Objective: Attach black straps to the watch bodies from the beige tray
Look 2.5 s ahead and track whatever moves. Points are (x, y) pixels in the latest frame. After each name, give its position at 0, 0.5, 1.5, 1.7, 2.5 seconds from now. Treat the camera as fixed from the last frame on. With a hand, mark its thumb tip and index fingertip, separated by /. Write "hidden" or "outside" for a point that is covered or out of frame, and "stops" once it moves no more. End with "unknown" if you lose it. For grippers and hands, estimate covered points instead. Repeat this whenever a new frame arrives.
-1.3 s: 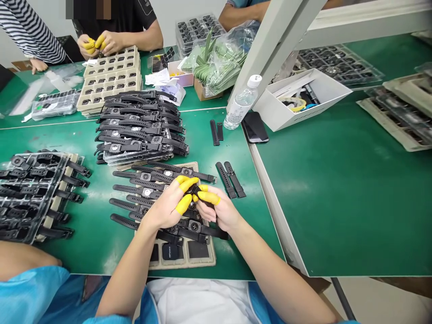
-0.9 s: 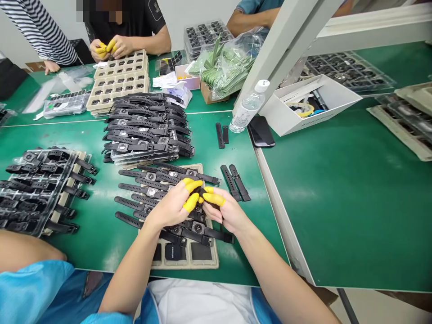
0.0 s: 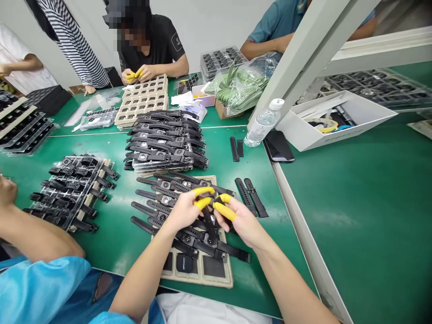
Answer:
black smartwatch with straps: (211, 200) (210, 204) (210, 199) (197, 208) (212, 263)
left hand: (207, 197)/(209, 189) (201, 205)/(219, 195) (194, 202)/(207, 187) (172, 204)/(182, 200) (185, 266)/(183, 266)
right hand: (215, 201)/(216, 206) (212, 205)/(212, 210) (217, 207)/(216, 205) (224, 217)/(221, 218) (267, 221)/(270, 213)

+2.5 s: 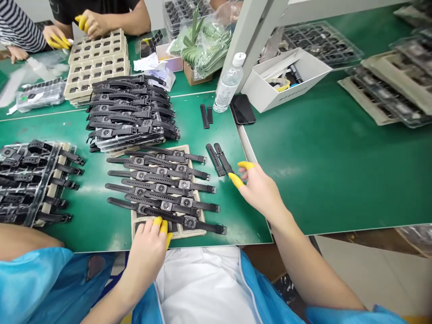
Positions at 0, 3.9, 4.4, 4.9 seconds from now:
black watch body: (169, 227) hidden hidden (178, 165)
pair of black straps: (223, 159) (181, 155) (178, 162) (182, 168)
right hand: (231, 178)/(234, 171) (179, 174)/(184, 171) (183, 170)/(185, 168) (185, 171)/(189, 173)

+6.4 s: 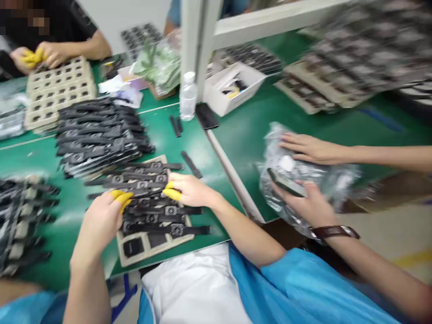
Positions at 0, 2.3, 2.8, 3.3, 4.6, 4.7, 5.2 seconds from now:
black watch body: (142, 186) (158, 240) stops
black watch body: (134, 247) (134, 247) (134, 247) (134, 247) (158, 184) (160, 187) (159, 181)
pair of black straps: (157, 186) (175, 241) stops
pair of black straps: (191, 164) (189, 168) (190, 165) hidden (165, 195) (165, 197) (163, 191)
right hand: (164, 194)/(166, 197) (194, 176)/(200, 176) (198, 175)/(199, 175) unknown

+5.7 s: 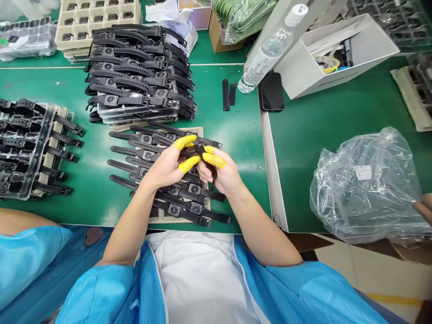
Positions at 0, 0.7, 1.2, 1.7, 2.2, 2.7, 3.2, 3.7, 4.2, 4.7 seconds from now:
black watch body: (196, 150) (140, 134) (180, 152) (177, 152) (183, 153) (190, 158) (190, 160) (192, 159) (166, 173) (151, 212)
pair of black straps: (207, 164) (170, 154) (192, 161) (191, 163) (196, 165) (198, 176) (198, 178) (197, 176) (181, 179) (163, 220)
left hand: (194, 158)/(197, 143) (155, 128)/(149, 128) (182, 155)/(195, 143) (180, 155)/(193, 142) (185, 156)/(196, 144) (188, 162)/(199, 150) (187, 166)/(199, 153) (190, 163)/(201, 152) (135, 171)/(145, 165) (121, 212)/(128, 212)
right hand: (200, 154)/(201, 160) (196, 156)/(201, 158) (191, 160)/(195, 163) (189, 157)/(194, 162) (195, 153)/(197, 158) (198, 159)/(199, 161) (195, 161)/(199, 165) (195, 160)/(198, 165) (186, 176)/(185, 179) (169, 225)/(173, 225)

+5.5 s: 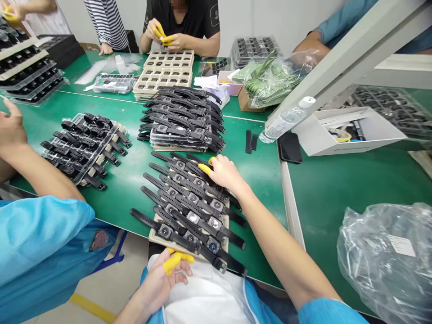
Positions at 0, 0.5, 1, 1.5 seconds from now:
black smartwatch with straps: (213, 245) (199, 284) (190, 177) hidden
black watch body: (191, 239) (172, 261) (158, 170) hidden
black watch body: (165, 231) (143, 237) (128, 158) hidden
pair of black straps: (209, 257) (189, 294) (183, 190) hidden
pair of black straps: (183, 243) (160, 259) (147, 171) hidden
beige tray of watches: (191, 207) (185, 229) (176, 137) (184, 106)
left hand: (179, 256)/(183, 252) (173, 255)/(179, 246) (151, 151)/(158, 149) (176, 108)/(181, 100)
right hand: (205, 168)/(210, 168) (215, 175)/(217, 183) (235, 162)/(228, 168) (226, 175)/(221, 173)

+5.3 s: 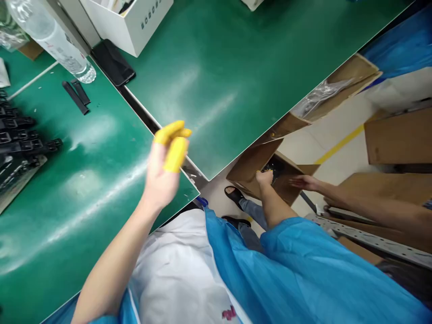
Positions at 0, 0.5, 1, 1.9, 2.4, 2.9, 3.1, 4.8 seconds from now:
plastic bag of black straps: (271, 169) (271, 169) (283, 168) outside (177, 82) (167, 89) (161, 90) (116, 75)
left hand: (179, 147)/(181, 123) (224, 162)/(217, 135) (230, 163)/(226, 131) (211, 142)/(203, 117) (186, 126)/(162, 108) (175, 138)/(174, 123) (159, 128)/(159, 120) (164, 123)/(164, 128)

